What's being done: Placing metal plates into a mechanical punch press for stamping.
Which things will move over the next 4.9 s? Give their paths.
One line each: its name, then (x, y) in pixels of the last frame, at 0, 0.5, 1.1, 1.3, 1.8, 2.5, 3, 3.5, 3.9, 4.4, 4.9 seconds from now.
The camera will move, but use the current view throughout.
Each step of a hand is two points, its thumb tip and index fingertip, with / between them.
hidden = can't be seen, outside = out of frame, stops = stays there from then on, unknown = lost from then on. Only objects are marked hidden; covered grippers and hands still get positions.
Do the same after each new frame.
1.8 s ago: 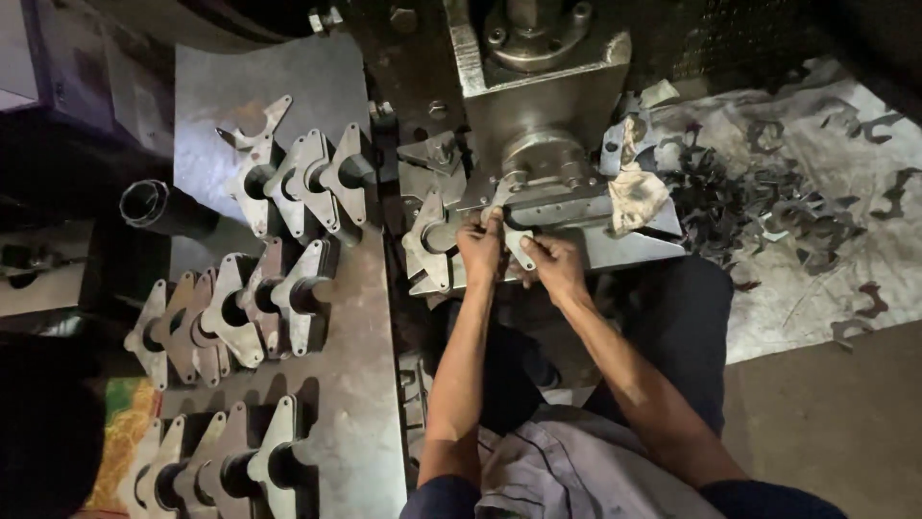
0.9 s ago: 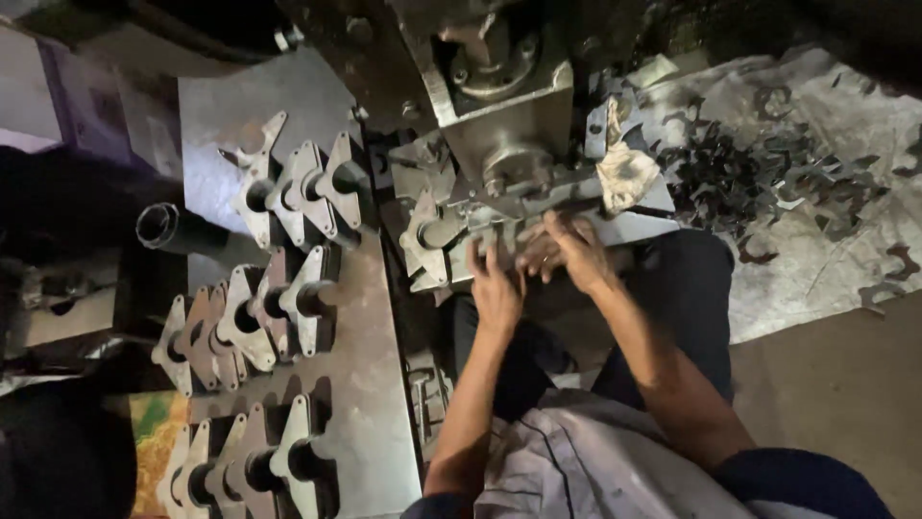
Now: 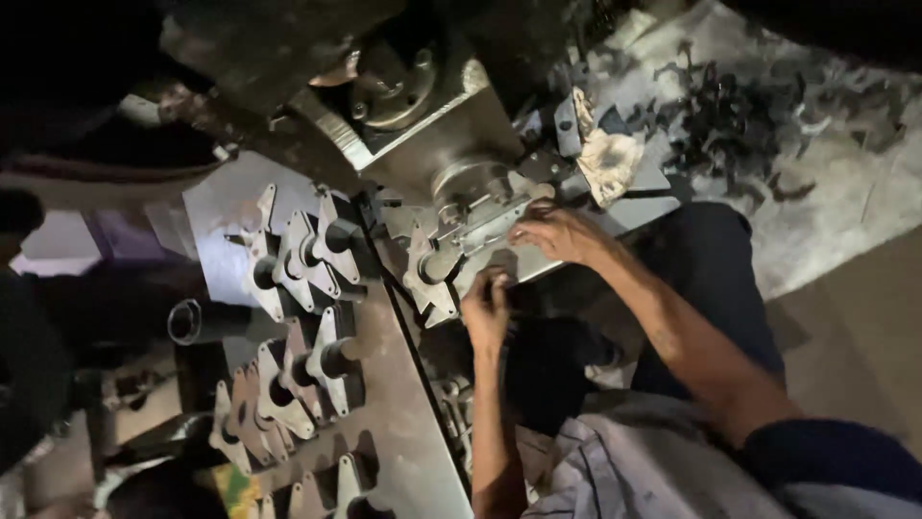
notched metal plate: (516, 211) (516, 208) (532, 190) (577, 143) hidden hidden hidden hidden hidden hidden hidden
notched metal plate: (422, 271) (421, 270) (476, 272) (494, 250) (492, 240) (506, 230) (511, 240) (510, 215) (513, 215) (549, 185) hidden
notched metal plate: hidden hidden (419, 276) (419, 276) (419, 276) (419, 276) (419, 276) (419, 276) (419, 270) (451, 294) (497, 245)
left hand: (504, 278)/(503, 273) (418, 274)/(413, 293) (466, 276)/(464, 275) (482, 244)/(485, 255) (479, 233)/(485, 243) (499, 245)/(484, 224) (509, 256)/(511, 249) (504, 290)/(506, 285) (418, 287)/(410, 302) (438, 298)/(432, 307) (487, 234)/(490, 250)
right hand: (525, 242)/(511, 234) (529, 236)/(511, 234) (555, 207)/(536, 190) (583, 167)/(573, 167) (514, 250)/(511, 257) (532, 227)/(524, 223) (530, 247)/(515, 244) (521, 244)/(517, 236) (529, 232)/(516, 218) (565, 204)/(553, 182) (516, 256)/(511, 260)

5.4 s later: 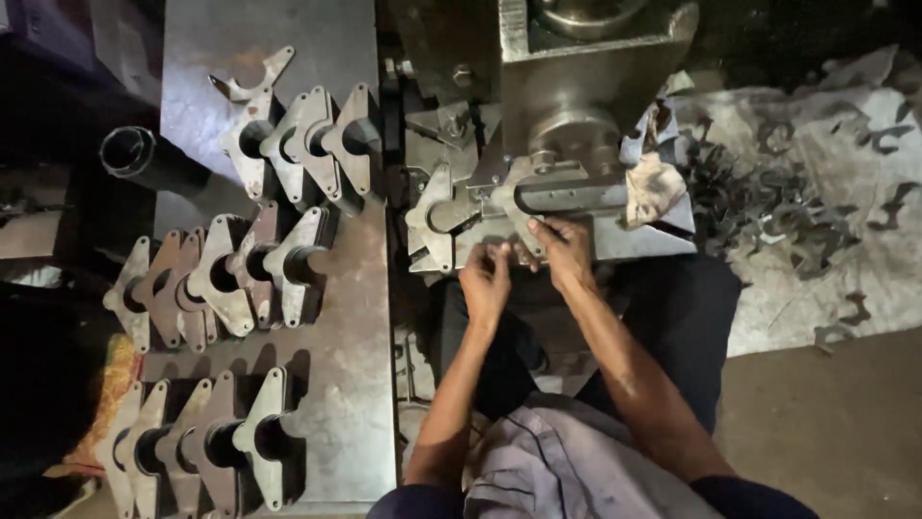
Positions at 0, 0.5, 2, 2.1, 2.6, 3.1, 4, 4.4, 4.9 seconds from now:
notched metal plate: (513, 206) (518, 205) (555, 189) (547, 186) (613, 169) hidden hidden hidden hidden
notched metal plate: (428, 218) (428, 218) (424, 205) (421, 204) (447, 241) (519, 212) (525, 213) (530, 216) (562, 198)
left hand: (504, 249)/(501, 257) (521, 246)/(495, 226) (413, 226)/(400, 240) (409, 225)/(399, 238) (434, 246)/(424, 236) (507, 211)/(502, 226) (519, 256)/(503, 231) (503, 207)/(505, 203) (478, 235)/(477, 223)
right hand: (532, 226)/(527, 228) (591, 210)/(535, 229) (546, 222)/(536, 214) (542, 219)/(545, 192) (610, 181)/(611, 170) (533, 241)/(524, 258) (558, 225)/(528, 253) (585, 210)/(561, 201) (559, 228)/(550, 220)

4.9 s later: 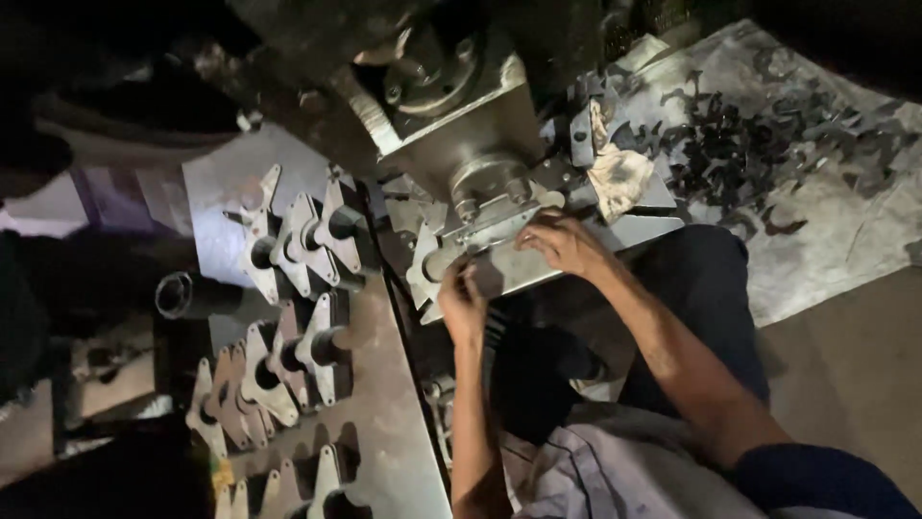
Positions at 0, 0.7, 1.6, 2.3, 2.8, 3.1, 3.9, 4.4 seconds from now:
notched metal plate: (424, 268) (429, 261) (456, 286) (488, 240) (486, 230) (495, 238) (527, 209) (522, 200)
notched metal plate: hidden hidden (414, 274) (414, 274) (414, 274) (414, 274) (431, 268) (432, 286)
left hand: (467, 271)/(464, 261) (413, 273)/(410, 284) (442, 282)/(432, 282) (514, 295)/(507, 292) (498, 265)/(468, 247) (477, 237)/(468, 229) (408, 290)/(419, 300) (422, 279)/(415, 289)
right hand: (532, 242)/(520, 238) (542, 212)/(535, 190) (505, 310)/(493, 313) (514, 250)/(517, 269) (548, 234)/(518, 263) (541, 213)/(525, 200) (524, 242)/(518, 238) (553, 214)/(536, 194)

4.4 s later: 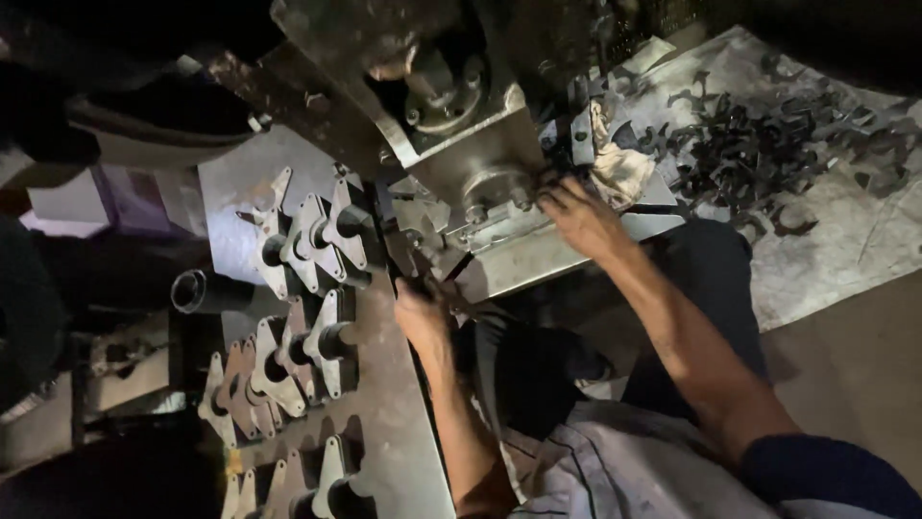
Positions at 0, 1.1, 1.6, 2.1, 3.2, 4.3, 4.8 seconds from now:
notched metal plate: (439, 285) (488, 240) (499, 247) (529, 221) (545, 209) hidden hidden
brownish notched metal plate: hidden (434, 273) (434, 273) (434, 273) (428, 268) (464, 302) (497, 244)
left hand: (430, 277)/(422, 287) (506, 289)/(498, 284) (491, 240)/(495, 237) (508, 272)/(514, 267) (421, 281)/(424, 292) (441, 284)/(427, 294) (494, 265)/(492, 263)
right hand: (563, 217)/(548, 196) (522, 238)/(518, 254) (561, 225)/(536, 214) (540, 244)/(526, 243) (565, 212)/(558, 198) (498, 314)/(488, 317) (516, 253)/(511, 260)

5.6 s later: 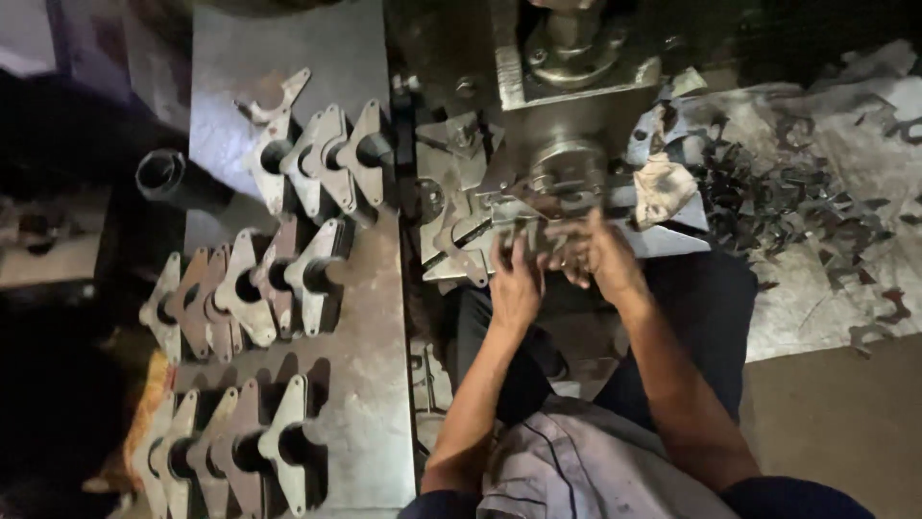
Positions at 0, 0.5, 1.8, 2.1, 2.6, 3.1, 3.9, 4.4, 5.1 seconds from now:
brownish notched metal plate: (530, 223) (523, 231) (584, 182) (648, 172) hidden hidden hidden hidden hidden
brownish notched metal plate: (451, 239) (451, 239) (451, 245) (522, 247) (530, 220) (524, 212) (533, 221) (563, 195) (575, 184)
left hand: (537, 256)/(521, 233) (484, 217)/(483, 219) (420, 235)/(413, 243) (493, 240)/(486, 243) (506, 202)/(506, 216) (521, 265)/(520, 269) (496, 210)/(491, 199) (512, 249)/(519, 241) (441, 237)/(416, 249)
right hand: (602, 215)/(550, 236) (593, 235)/(572, 200) (582, 194)/(599, 168) (629, 180)/(621, 169) (541, 234)/(533, 237) (539, 228)/(533, 232) (589, 203)/(561, 189) (562, 221)/(549, 215) (548, 215)/(545, 195)

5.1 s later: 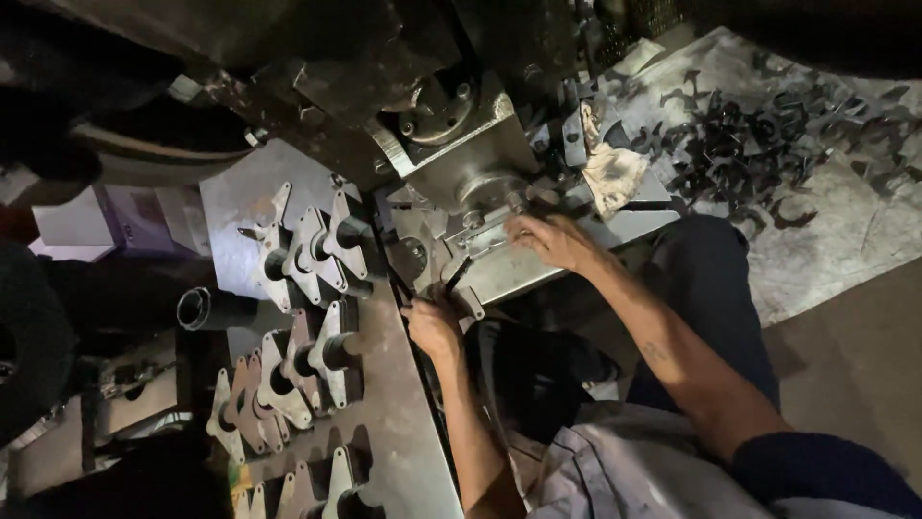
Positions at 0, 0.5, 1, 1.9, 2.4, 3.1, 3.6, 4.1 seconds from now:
brownish notched metal plate: (516, 213) (552, 192) hidden hidden hidden hidden hidden hidden
brownish notched metal plate: (439, 284) (427, 297) (480, 284) (476, 265) (467, 257) (503, 219) (518, 213) hidden
left hand: (441, 286)/(424, 303) (423, 294)/(426, 301) (483, 279)/(478, 279) (498, 290)/(481, 283) (469, 258)/(460, 251) (464, 295)/(467, 290) (456, 297)/(452, 298) (481, 407)/(469, 401)
right hand: (518, 241)/(509, 225) (552, 202)/(545, 202) (516, 291)/(506, 301) (514, 241)/(504, 270) (531, 228)/(502, 222) (525, 244)/(512, 240) (536, 222)/(537, 213) (569, 215)/(567, 210)

